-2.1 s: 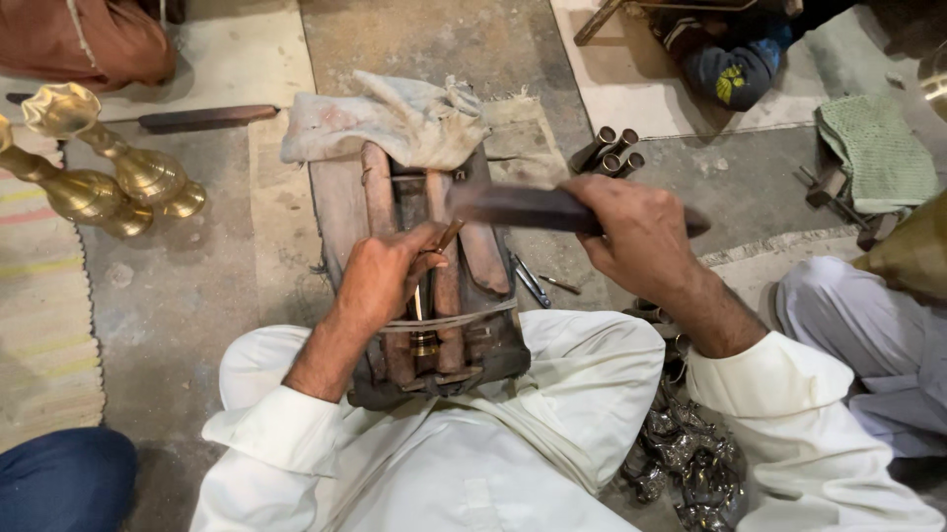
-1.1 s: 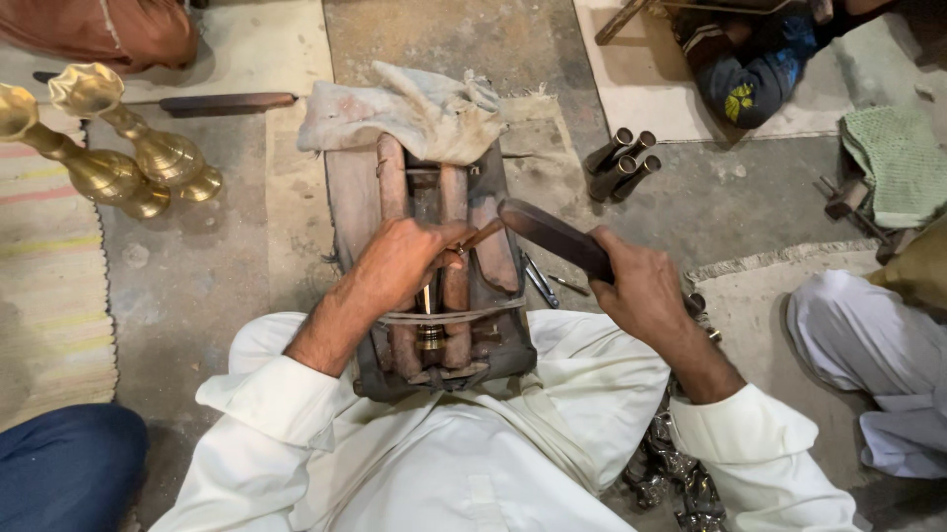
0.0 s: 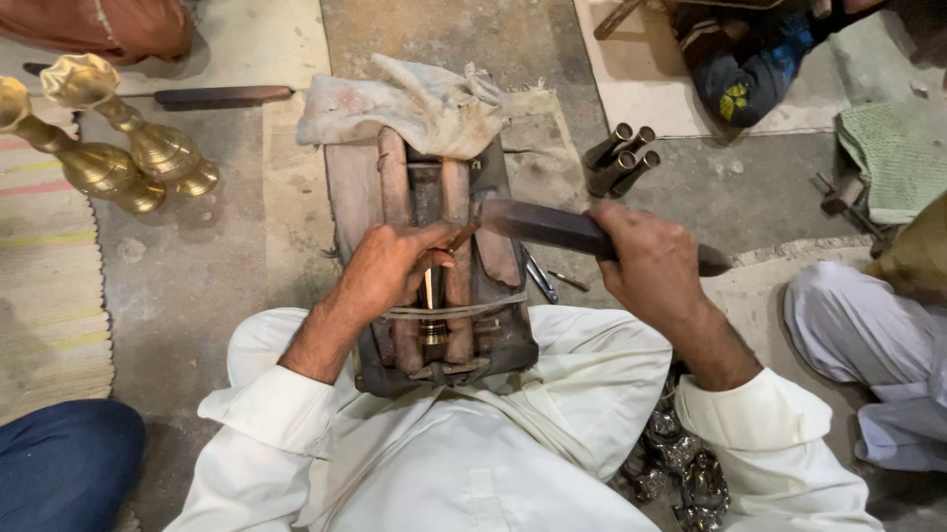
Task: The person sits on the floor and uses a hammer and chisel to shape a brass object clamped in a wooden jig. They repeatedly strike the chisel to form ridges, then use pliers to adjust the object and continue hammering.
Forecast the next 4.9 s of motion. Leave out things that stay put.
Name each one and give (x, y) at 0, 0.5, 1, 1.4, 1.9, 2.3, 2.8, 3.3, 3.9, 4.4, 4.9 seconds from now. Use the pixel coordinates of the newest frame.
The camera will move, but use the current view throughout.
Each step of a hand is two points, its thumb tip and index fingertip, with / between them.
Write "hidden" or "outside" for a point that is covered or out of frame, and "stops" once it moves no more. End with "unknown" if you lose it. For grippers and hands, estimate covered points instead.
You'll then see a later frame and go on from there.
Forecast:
dark wooden mallet stick: (598, 236) (595, 238) (580, 239) (420, 230) (520, 209) (556, 195) (534, 193) (559, 202) (446, 217) (454, 216) (529, 259)
small chisel: (459, 239) (458, 240) (410, 230) (354, 249) (415, 232) (412, 245) hidden hidden (337, 261) (351, 268) (412, 269)
left hand: (446, 259)/(449, 237) (439, 259)/(455, 233) (420, 245)/(422, 228) (381, 273)/(367, 246) (431, 251)/(415, 234) (434, 253)/(412, 246) (427, 259)/(405, 258) (431, 262)/(407, 258) (371, 279)/(352, 259) (378, 289)/(364, 263) (426, 282)/(411, 268)
right hand: (603, 252)/(594, 215) (595, 253)/(589, 216) (582, 252)/(565, 215) (409, 260)/(433, 236) (496, 240)/(499, 211) (554, 195)/(526, 166) (519, 191)/(497, 171) (524, 205)/(517, 190) (435, 251)/(449, 224) (446, 248)/(464, 232) (519, 291)/(518, 266)

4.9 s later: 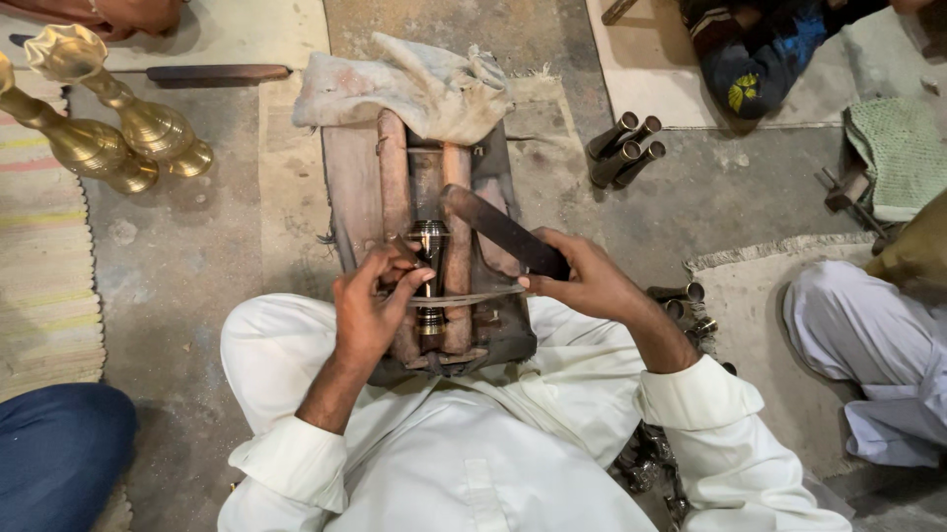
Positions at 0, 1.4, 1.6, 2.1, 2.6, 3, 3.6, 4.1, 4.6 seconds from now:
dark wooden mallet stick: (530, 250) (555, 236) (563, 251) (590, 255) (593, 231) (585, 249) (529, 225) (580, 221) (584, 233)
small chisel: (410, 257) (419, 250) (453, 252) (461, 255) (453, 252) (441, 246) (437, 250) (434, 252) (459, 250)
left hand: (425, 271)/(409, 256) (430, 267)/(418, 244) (444, 273)/(446, 241) (451, 271)/(453, 251) (447, 272)/(453, 240) (434, 271)/(432, 244) (430, 273)/(414, 262) (444, 269)/(436, 242) (451, 271)/(454, 247)
right hand: (519, 282)/(519, 256) (556, 262)/(558, 229) (553, 273)/(562, 245) (593, 270)/(584, 230) (588, 254)/(592, 219) (586, 266)/(572, 232) (544, 229)/(522, 202) (573, 227)/(559, 195) (587, 251)/(588, 215)

